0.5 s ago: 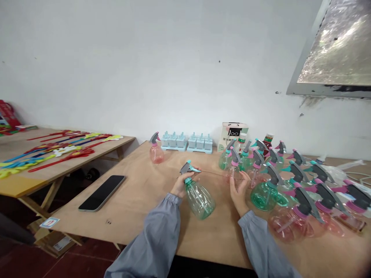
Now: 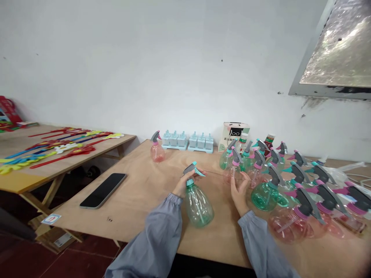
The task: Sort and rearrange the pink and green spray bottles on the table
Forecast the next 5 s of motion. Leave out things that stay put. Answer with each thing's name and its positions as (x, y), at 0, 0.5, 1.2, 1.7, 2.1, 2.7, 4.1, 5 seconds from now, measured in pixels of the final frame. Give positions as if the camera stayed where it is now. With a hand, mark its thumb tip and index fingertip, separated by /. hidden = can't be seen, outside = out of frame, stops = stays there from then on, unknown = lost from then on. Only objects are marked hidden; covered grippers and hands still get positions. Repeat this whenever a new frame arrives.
green spray bottle: (198, 202) (196, 202) (196, 201) (147, 178) (144, 168) hidden (152, 156) (152, 156)
pink spray bottle: (235, 172) (235, 172) (235, 172) (235, 172) (235, 173) (234, 173) (197, 186) (201, 206)
green spray bottle: (226, 158) (226, 158) (226, 158) (226, 158) (226, 158) (226, 158) (228, 157) (227, 180)
left hand: (196, 170)/(199, 173) (194, 169)/(197, 175) (191, 167)/(195, 174) (155, 156)/(154, 154) (152, 170)/(138, 162) unknown
right hand: (233, 178)/(240, 173) (234, 178)/(240, 173) (234, 178)/(241, 173) (232, 177)/(245, 172) (227, 177)/(241, 171) (226, 178)/(240, 171) (221, 156)/(233, 153) (221, 184)/(234, 175)

